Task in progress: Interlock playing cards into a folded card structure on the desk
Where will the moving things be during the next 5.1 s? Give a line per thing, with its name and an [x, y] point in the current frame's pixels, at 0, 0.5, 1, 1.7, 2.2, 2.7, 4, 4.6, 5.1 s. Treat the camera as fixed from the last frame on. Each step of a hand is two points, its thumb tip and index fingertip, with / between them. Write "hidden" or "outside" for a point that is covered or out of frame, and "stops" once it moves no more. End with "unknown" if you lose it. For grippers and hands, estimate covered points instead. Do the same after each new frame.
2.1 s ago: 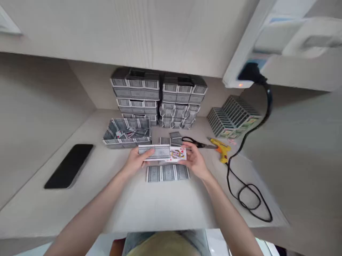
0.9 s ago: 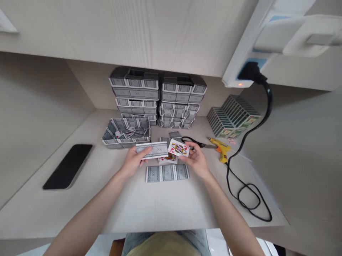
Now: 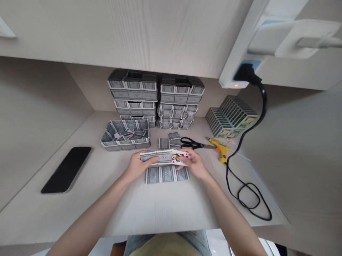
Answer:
long strip of folded grey-backed cards: [157, 158] [157, 160] [158, 161] [158, 160] [160, 161] [162, 160] [148, 150] [154, 152] [153, 152]
queen of hearts card: [179, 157] [178, 160] [179, 160] [180, 159] [179, 161] [179, 159] [164, 145] [171, 148] [171, 148]
small folded grey-backed card: [164, 144] [164, 144] [164, 144] [164, 144] [164, 144] [164, 144] [170, 140] [184, 145] [184, 150]
left hand: [158, 159]/[155, 157] [159, 160]/[155, 163] [161, 160]/[157, 164] [160, 159]/[158, 161] [163, 162]/[160, 163] [163, 161]/[162, 162] [150, 149]/[149, 148] [155, 152]/[153, 152] [154, 151]/[152, 152]
right hand: [180, 158]/[179, 153] [179, 159]/[178, 157] [176, 161]/[177, 153] [176, 160]/[182, 159] [174, 163]/[179, 161] [176, 159]/[175, 153] [169, 146]/[164, 138] [179, 153]/[185, 142] [180, 154]/[182, 150]

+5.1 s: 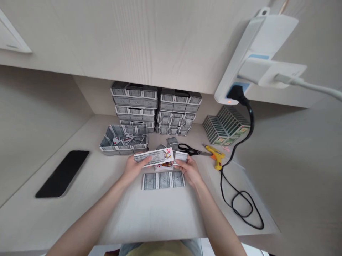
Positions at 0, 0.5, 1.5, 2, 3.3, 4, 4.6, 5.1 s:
long strip of folded grey-backed cards: [151, 158] [152, 160] [160, 166] [164, 166] [162, 178] [167, 178] [158, 154] [158, 155]
small folded grey-backed card: [181, 157] [180, 160] [176, 165] [180, 165] hidden hidden hidden hidden
jack of hearts card: [165, 166] hidden hidden hidden [164, 164] [181, 151] [186, 155] [182, 155]
left hand: [152, 157]/[150, 157] [152, 160]/[152, 158] [155, 166]/[150, 168] [149, 155]/[152, 153] [158, 168]/[160, 164] [161, 192]/[164, 173] [156, 164]/[150, 160] [155, 162]/[153, 158]
right hand: [177, 161]/[179, 156] [178, 160]/[176, 156] [175, 161]/[171, 160] [185, 154]/[178, 155] [170, 167]/[173, 156] [185, 155]/[185, 157] [189, 155]/[188, 157] [186, 155]/[185, 154]

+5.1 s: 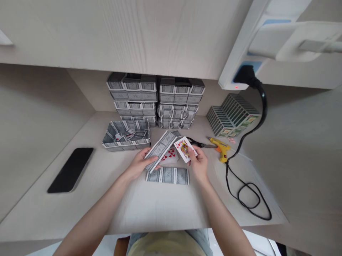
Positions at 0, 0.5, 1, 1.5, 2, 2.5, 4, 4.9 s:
long strip of folded grey-backed cards: [161, 150] [162, 152] [159, 156] [145, 174] [147, 178] [153, 179] [149, 168] [148, 159]
jack of hearts card: [185, 149] [187, 150] [178, 154] [168, 164] [170, 165] [172, 167] [166, 152] [158, 140]
left hand: [158, 158]/[156, 154] [159, 159]/[159, 156] [158, 162]/[161, 157] [157, 157]/[158, 155] [161, 160]/[159, 158] [165, 161]/[164, 157] [152, 155]/[150, 145] [145, 148]/[141, 140]
right hand: [190, 149]/[188, 148] [193, 149]/[190, 147] [182, 152]/[179, 150] [172, 162]/[167, 159] [173, 161]/[168, 161] [172, 159]/[171, 164] [172, 162]/[177, 147] [174, 160]/[177, 150]

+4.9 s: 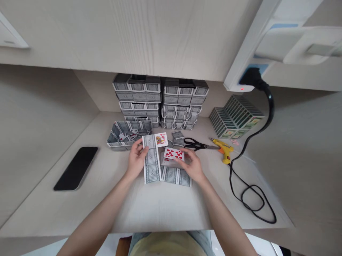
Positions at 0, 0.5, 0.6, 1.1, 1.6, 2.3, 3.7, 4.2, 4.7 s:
long strip of folded grey-backed cards: [151, 159] [153, 160] [153, 160] [154, 161] [153, 160] [154, 161] [158, 157] [150, 149] [150, 148]
jack of hearts card: [161, 140] [163, 141] [163, 141] [166, 143] [166, 142] [167, 143] [174, 145] [162, 133] [160, 131]
ten of hearts card: [174, 154] [171, 156] [171, 156] [172, 161] [171, 162] [172, 162] [174, 161] [180, 150] [171, 158]
ten of hearts card: hidden hidden hidden hidden [175, 154] [173, 153] [173, 154] [165, 147] [165, 145]
left hand: [149, 148]/[144, 140] [150, 148]/[146, 140] [150, 148]/[146, 140] [153, 150]/[148, 141] [152, 149]/[147, 141] [153, 150]/[148, 141] [161, 156]/[162, 152] [153, 150]/[153, 145] [152, 149]/[151, 143]
right hand: [177, 160]/[180, 150] [173, 164]/[178, 152] [173, 164]/[179, 150] [175, 162]/[181, 151] [176, 162]/[180, 152] [178, 160]/[179, 157] [178, 159]/[178, 157] [185, 154]/[187, 157] [177, 159]/[178, 161]

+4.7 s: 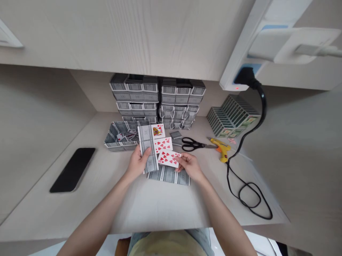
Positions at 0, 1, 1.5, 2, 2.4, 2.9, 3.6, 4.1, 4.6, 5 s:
long strip of folded grey-backed cards: [148, 149] [151, 152] [152, 151] [156, 154] [156, 155] [158, 158] [161, 160] [158, 176] [159, 178] [158, 173]
jack of hearts card: [158, 131] [164, 136] [163, 134] [168, 138] [167, 137] [173, 143] [176, 146] [174, 158] [174, 159] [170, 153]
ten of hearts card: [169, 158] [169, 167] [170, 165] [170, 169] [170, 167] [170, 175] [171, 177] [171, 194] [172, 195] [173, 187]
ten of hearts card: [164, 145] [167, 151] [168, 149] [172, 153] [172, 151] [174, 159] [173, 161] [172, 175] [173, 177] [172, 168]
left hand: [150, 150]/[149, 143] [154, 153]/[153, 147] [153, 152]/[150, 146] [158, 155]/[154, 149] [157, 154]/[154, 148] [157, 155]/[159, 153] [161, 156]/[162, 155] [162, 156]/[161, 152] [163, 159]/[164, 158] [158, 154]/[159, 152]
right hand: [175, 158]/[176, 161] [174, 166]/[179, 173] [174, 162]/[175, 168] [169, 164]/[171, 172] [173, 162]/[171, 168] [176, 158]/[177, 163] [174, 160]/[172, 164] [176, 158]/[172, 159] [174, 159]/[171, 162] [181, 151]/[175, 158]

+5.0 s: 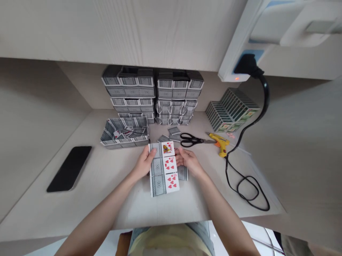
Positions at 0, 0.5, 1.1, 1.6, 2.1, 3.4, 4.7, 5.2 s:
long strip of folded grey-backed cards: [157, 169] [156, 155] [149, 157] [149, 160] [137, 160] [150, 161] stops
long strip of folded grey-backed cards: [182, 174] [182, 174] [171, 174] [174, 170] [167, 156] [178, 158] stops
jack of hearts card: [168, 149] [153, 133] [153, 134] [158, 139] [147, 135] [163, 143] stops
ten of hearts card: [172, 183] [176, 155] [168, 162] [166, 170] [146, 176] [165, 176] stops
ten of hearts card: [170, 164] [165, 144] [160, 147] [162, 154] [147, 153] [164, 159] stops
left hand: [156, 150]/[157, 148] [147, 145]/[141, 141] [147, 146]/[144, 141] [147, 145]/[145, 143] [143, 144]/[144, 140] [152, 147]/[150, 145] stops
right hand: [179, 147]/[173, 154] [173, 157]/[171, 152] [170, 166]/[170, 161] [165, 179]/[165, 164] [171, 170]/[170, 150] [179, 149]/[177, 147] [178, 150]/[175, 149] [174, 155]/[175, 147]

